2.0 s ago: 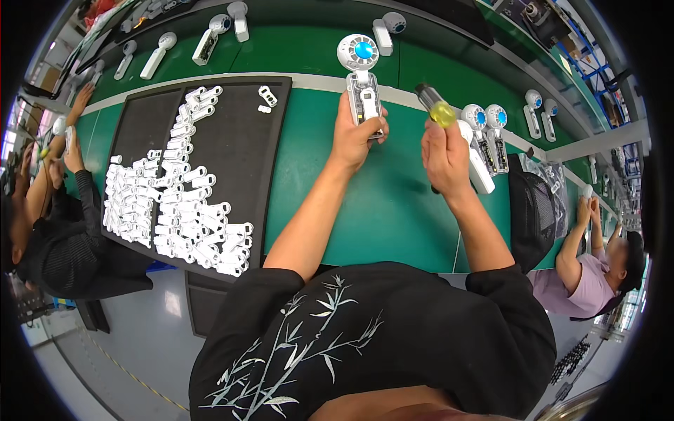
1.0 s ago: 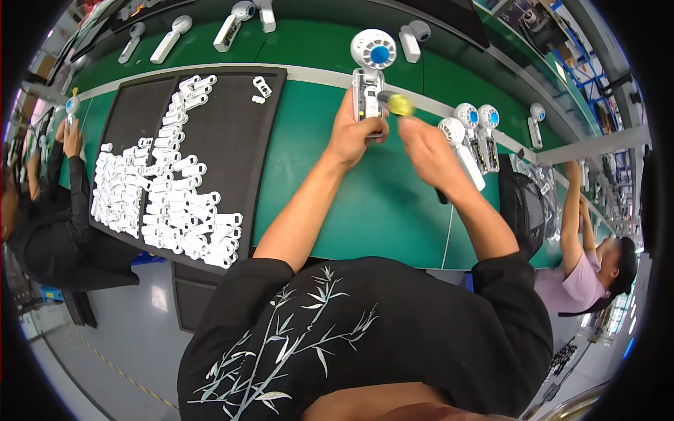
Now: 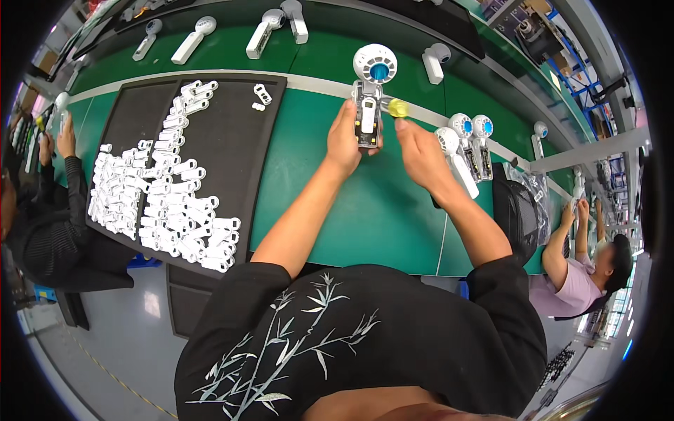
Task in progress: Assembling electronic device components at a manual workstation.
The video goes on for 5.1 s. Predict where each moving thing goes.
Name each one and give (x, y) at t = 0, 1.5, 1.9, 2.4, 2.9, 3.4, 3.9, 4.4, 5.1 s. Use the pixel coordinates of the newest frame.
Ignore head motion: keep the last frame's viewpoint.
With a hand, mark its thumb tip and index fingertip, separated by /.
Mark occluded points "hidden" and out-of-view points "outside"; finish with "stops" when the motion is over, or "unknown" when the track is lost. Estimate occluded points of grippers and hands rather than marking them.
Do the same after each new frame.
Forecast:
yellow and black mallet: (404, 123) (385, 169) stops
white handheld fan: (371, 95) (363, 100) (367, 102) (352, 98) (420, 67) (406, 25) stops
white handheld fan: (263, 33) (263, 33) (263, 33) (263, 33) (263, 33) (357, 41) (283, 93) (267, 96) (302, 84)
small white plastic cover: hidden hidden hidden hidden hidden hidden hidden (189, 165) (201, 159)
left hand: (350, 102)/(375, 108) (357, 115)/(371, 111) (364, 120)/(377, 118) (358, 121)/(372, 110) (353, 103)/(354, 95) (348, 102)/(340, 92) (341, 97)/(334, 92) (369, 112)/(353, 100) (368, 119)/(353, 105)
right hand: (402, 124)/(405, 147) (400, 157)/(404, 151) (404, 158)/(406, 152) (384, 140)/(380, 139) (419, 74)/(407, 78) (356, 65)/(371, 57) (342, 82)/(340, 70) (200, 161)/(198, 153) (217, 160)/(210, 157)

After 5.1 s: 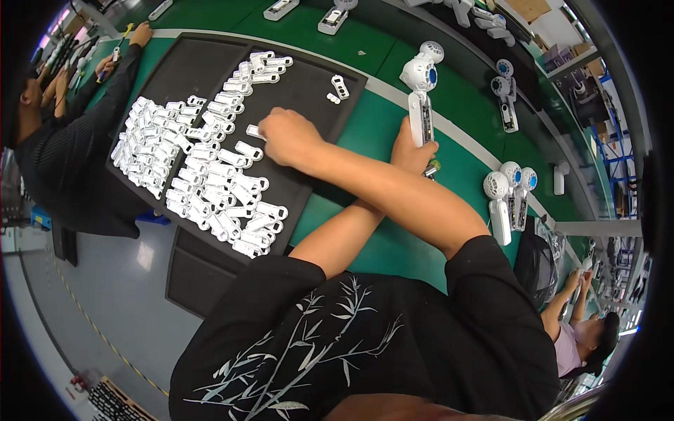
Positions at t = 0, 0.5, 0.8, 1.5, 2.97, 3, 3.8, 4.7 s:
yellow and black mallet: (433, 174) (433, 174) (433, 174) (433, 174) (473, 165) (479, 168) (479, 172) (464, 190)
white handheld fan: (420, 100) (436, 104) (455, 104) (502, 141) (492, 129) (491, 129) (487, 141) (467, 135)
small white plastic cover: (257, 132) (261, 121) (384, 122) (453, 146) (440, 131) (440, 132) (444, 140) (439, 141)
left hand: (435, 144)/(424, 125) (430, 146)/(423, 123) (432, 148)/(426, 127) (445, 163)/(441, 130) (443, 151)/(444, 128) (443, 151)/(445, 128) (446, 158)/(449, 137) (429, 125)/(441, 132)
right hand: (274, 138)/(266, 133) (272, 135)/(268, 126) (394, 137)/(392, 115) (453, 148)/(458, 140) (470, 165)/(460, 177) (472, 168)/(462, 180) (478, 164)/(467, 183) (460, 183)/(451, 191)

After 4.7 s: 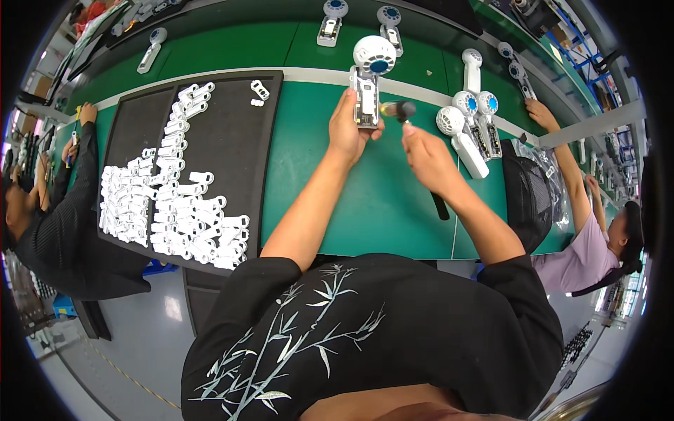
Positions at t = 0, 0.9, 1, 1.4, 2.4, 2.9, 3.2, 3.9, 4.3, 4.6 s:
yellow and black mallet: (412, 137) (395, 154) stops
white handheld fan: (369, 82) (352, 83) (357, 83) (356, 84) (355, 78) (388, 40) stops
white handheld fan: (472, 69) (472, 69) (472, 69) (508, 82) (476, 140) (478, 145) (467, 152) (418, 134) (291, 94) (300, 88)
small white plastic cover: (368, 100) (349, 98) (353, 99) (348, 100) (349, 92) hidden hidden hidden hidden hidden
left hand: (351, 90)/(367, 91) (346, 96)/(357, 89) (349, 98)/(359, 88) (344, 99)/(351, 88) (347, 90)/(351, 85) (369, 66)/(339, 44) (385, 105)/(371, 88) (443, 124)/(435, 126) (360, 74)/(357, 83) (367, 74)/(366, 81)
right hand: (402, 132)/(400, 143) (411, 146)/(412, 141) (413, 144)/(414, 140) (497, 76)/(505, 78) (417, 160)/(413, 152) (412, 160)/(408, 152) (429, 153)/(424, 139) (469, 111)/(456, 102) (273, 121)/(269, 100) (218, 173)/(213, 157)

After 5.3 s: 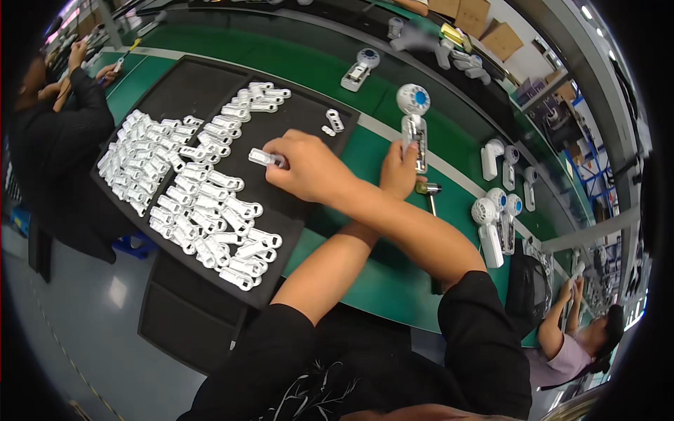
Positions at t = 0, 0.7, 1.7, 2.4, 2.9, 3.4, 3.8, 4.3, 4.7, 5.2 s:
yellow and black mallet: (433, 206) (433, 206) (430, 228) (478, 200) (509, 233) (514, 224) (456, 191) (419, 235) stops
white handheld fan: (414, 126) (462, 150) (458, 151) (457, 143) (453, 140) (454, 144) (456, 149) (433, 139) (449, 167) (390, 68)
small white plastic cover: (266, 159) (471, 192) (449, 168) (449, 167) (444, 161) (445, 166) (442, 177) (419, 156) (436, 188) hidden
left hand: (413, 143)/(414, 147) (448, 197)/(447, 137) (450, 182)/(442, 152) (448, 186)/(444, 143) (445, 183)/(442, 146) (446, 188)/(443, 151) (443, 187)/(441, 156) (406, 133)/(426, 140) (426, 166)/(436, 174) (392, 150)/(372, 136)
right hand: (276, 164)/(271, 152) (467, 194)/(477, 172) (431, 208)/(439, 220) (476, 215)/(463, 224) (474, 222)/(463, 228) (488, 205)/(470, 223) (465, 195)/(455, 217) (433, 198)/(436, 201) (429, 206)/(415, 211) (390, 75)/(387, 85)

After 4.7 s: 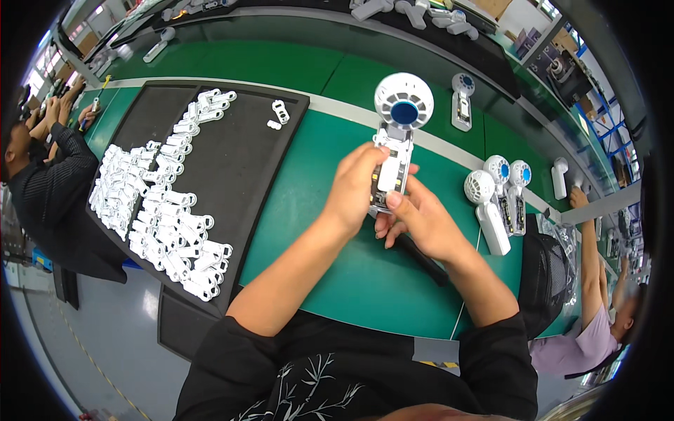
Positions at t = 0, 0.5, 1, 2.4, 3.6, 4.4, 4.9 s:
white handheld fan: (395, 142) (336, 41) (360, 2) hidden hidden hidden hidden
white handheld fan: (488, 212) (488, 212) hidden (387, 116) (334, 119) (339, 104) (357, 117)
small white plastic cover: hidden hidden hidden hidden (190, 133) (307, 115) (406, 170)
left hand: (377, 145)/(401, 151) (327, 134)/(313, 122) (356, 153)/(342, 134) (407, 159)/(361, 113) (354, 136)/(362, 141) (366, 132)/(350, 114) (385, 182)/(372, 128)
right hand: (384, 195)/(376, 201) (344, 47)/(344, 60) (328, 40)/(329, 45) (364, 48)/(384, 52) (194, 147)/(194, 138) (319, 115)/(312, 106) (412, 169)/(426, 137)

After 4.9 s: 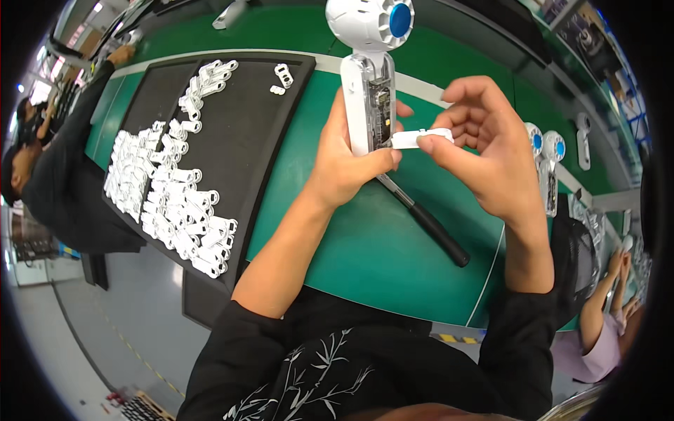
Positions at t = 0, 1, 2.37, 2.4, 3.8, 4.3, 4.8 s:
yellow and black mallet: (409, 203) (409, 203) (395, 134) (396, 129) (416, 116) (405, 180) (383, 198)
white handheld fan: (369, 76) (390, 91) (346, 65) (347, 67) (345, 73) (332, 84) (346, 89)
small white plastic cover: (421, 138) (409, 137) (359, 105) (358, 105) (349, 98) (339, 115) (347, 121)
left hand: (398, 151)/(382, 87) (410, 161)/(391, 95) (376, 132)/(363, 85) (377, 133)/(364, 87) (371, 118)/(368, 89) (313, 85)/(360, 85) (332, 106)/(368, 99)
right hand: (429, 137)/(445, 98) (409, 135)/(423, 120) (439, 135)/(433, 161) (406, 134)/(418, 164) (418, 120)/(420, 162) (402, 158)/(411, 160) (399, 140)/(402, 142)

